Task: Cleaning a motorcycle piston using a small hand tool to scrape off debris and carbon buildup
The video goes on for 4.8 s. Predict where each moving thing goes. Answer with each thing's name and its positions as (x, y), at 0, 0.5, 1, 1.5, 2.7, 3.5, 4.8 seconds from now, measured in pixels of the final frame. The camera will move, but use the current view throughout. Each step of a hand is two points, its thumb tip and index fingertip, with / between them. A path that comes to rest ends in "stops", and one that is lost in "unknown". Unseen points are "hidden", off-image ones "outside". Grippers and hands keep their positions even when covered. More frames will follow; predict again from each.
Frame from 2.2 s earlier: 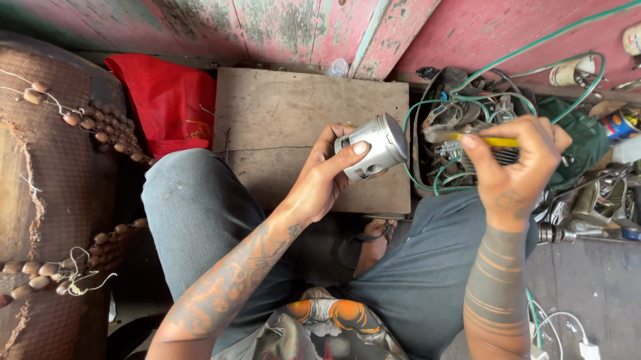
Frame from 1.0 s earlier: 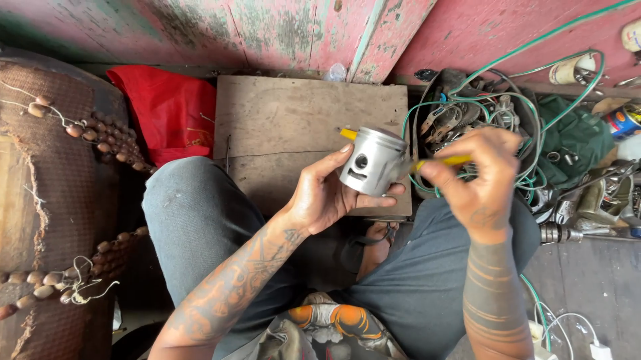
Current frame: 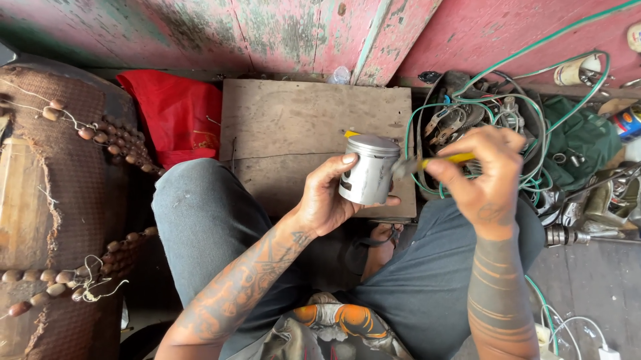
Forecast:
silver metal piston: (369, 171) (379, 169) (371, 170) (369, 171) (360, 173) (360, 173) (351, 172)
small yellow-handled brush: (457, 158) (443, 176) (453, 168) (456, 160) (413, 179) (436, 170) (441, 167)
left hand: (355, 157)/(386, 157) (364, 162)/(388, 161) (356, 159)/(380, 166) (358, 161)/(377, 160) (349, 155)/(378, 162) (346, 153)/(376, 168) (331, 148)/(373, 166)
right hand: (421, 167)/(439, 164) (426, 176)/(438, 166) (434, 173)/(445, 162) (427, 162)/(435, 161) (395, 178)/(401, 183) (395, 176)/(404, 179) (399, 172)/(407, 174)

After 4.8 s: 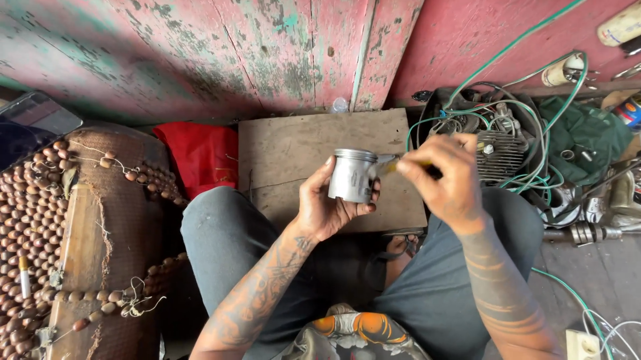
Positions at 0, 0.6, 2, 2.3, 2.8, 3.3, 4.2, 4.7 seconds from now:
silver metal piston: (353, 176) (364, 179) (371, 177) (370, 175) (380, 194) (382, 205) (379, 202) (368, 182)
small yellow-handled brush: (426, 160) (430, 166) (436, 169) (446, 163) (441, 181) (438, 193) (447, 168) (445, 175)
left hand: (332, 158)/(371, 169) (357, 169)/(377, 162) (368, 200)/(372, 167) (368, 199)/(369, 164) (365, 222)/(376, 171) (367, 228)/(382, 178) (362, 222)/(381, 177) (369, 204)/(360, 157)
right hand: (390, 169)/(398, 170) (393, 174)/(403, 177) (397, 171)/(410, 171) (406, 168)/(420, 168) (420, 179)/(423, 176) (419, 190)/(424, 186) (420, 177)/(428, 175) (431, 172)/(437, 169)

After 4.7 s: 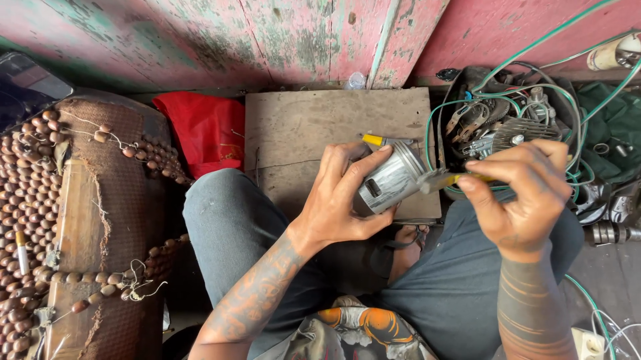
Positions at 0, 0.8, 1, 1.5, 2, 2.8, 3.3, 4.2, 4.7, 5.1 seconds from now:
silver metal piston: (392, 178) (391, 169) (393, 169) (394, 175) (390, 190) (379, 188) stops
small yellow-handled brush: (486, 176) (453, 185) (469, 163) (467, 157) (466, 162) (455, 169) (460, 165) (461, 169) (465, 165) (460, 170)
left hand: (390, 202)/(386, 150) (385, 196)/(383, 159) (389, 194)/(383, 165) (395, 196)/(392, 156) (393, 206)/(380, 147) (352, 152)/(392, 155) (362, 160)/(397, 156) (356, 155)/(397, 155) (353, 149)/(396, 158) (355, 148)/(397, 161)
right hand: (469, 172)/(475, 168) (419, 183)/(430, 180) (431, 164)/(441, 164) (435, 156)/(442, 157) (439, 166)/(443, 168) (426, 166)/(434, 167) (425, 161)/(434, 162) (421, 164)/(435, 164) stops

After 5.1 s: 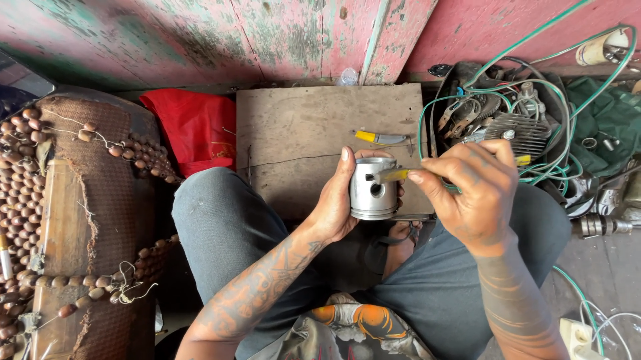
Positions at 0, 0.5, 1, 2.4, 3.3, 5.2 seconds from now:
silver metal piston: (374, 188) (374, 187) (377, 183) (379, 179) (356, 165) outside
small yellow-handled brush: (453, 168) (454, 168) (444, 167) (445, 163) (420, 158) (636, 251)
left hand: (347, 147)/(391, 159) (348, 146)/(392, 160) (346, 149)/(385, 149) (366, 146)/(385, 149) (343, 134)/(366, 143) outside
right hand: (414, 163)/(428, 165) (414, 164)/(428, 164) (409, 162)/(420, 163) (397, 167)/(412, 172) (376, 164)/(395, 172) (596, 261)/(628, 208)

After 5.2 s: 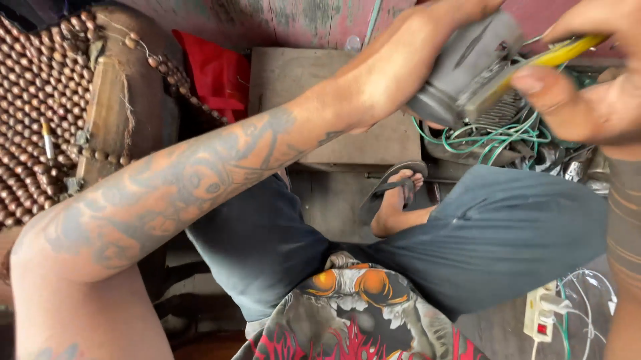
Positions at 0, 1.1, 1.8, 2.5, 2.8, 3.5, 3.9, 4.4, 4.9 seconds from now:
silver metal piston: (465, 68) outside (394, 30) (398, 45) (396, 41) (398, 50) (404, 46) stops
small yellow-handled brush: (549, 60) outside outside outside outside (452, 8) outside outside outside
left hand: outside/(490, 63) outside outside/(408, 11) (405, 0)/(415, 34) outside/(413, 28) (396, 8)/(410, 35) (401, 5)/(414, 31) (398, 5)/(412, 32) (394, 10)/(411, 32)
right hand: (524, 70)/(545, 34) outside (405, 1)/outside (412, 16)/(435, 3) (413, 15)/(435, 6) (411, 25)/(438, 15) (415, 13)/(449, 1) (409, 17)/(444, 5) (414, 14)/(446, 5)

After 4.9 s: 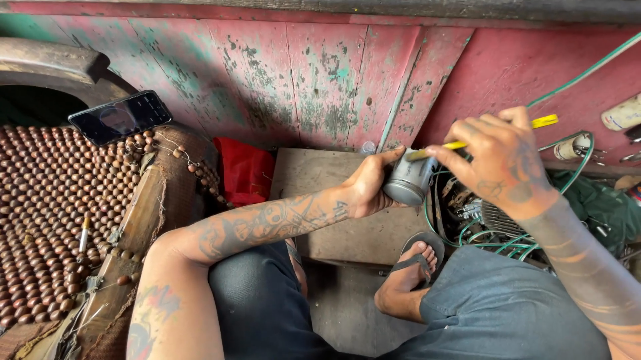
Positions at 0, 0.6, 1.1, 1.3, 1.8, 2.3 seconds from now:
small yellow-handled brush: (477, 139) (449, 166) (458, 157) (456, 161) (452, 165) (456, 158)
right hand: (419, 161)/(447, 155) (417, 171)/(439, 166) (423, 167)/(442, 159) (421, 168)/(442, 161) (416, 170)/(439, 165) (422, 163)/(443, 160)

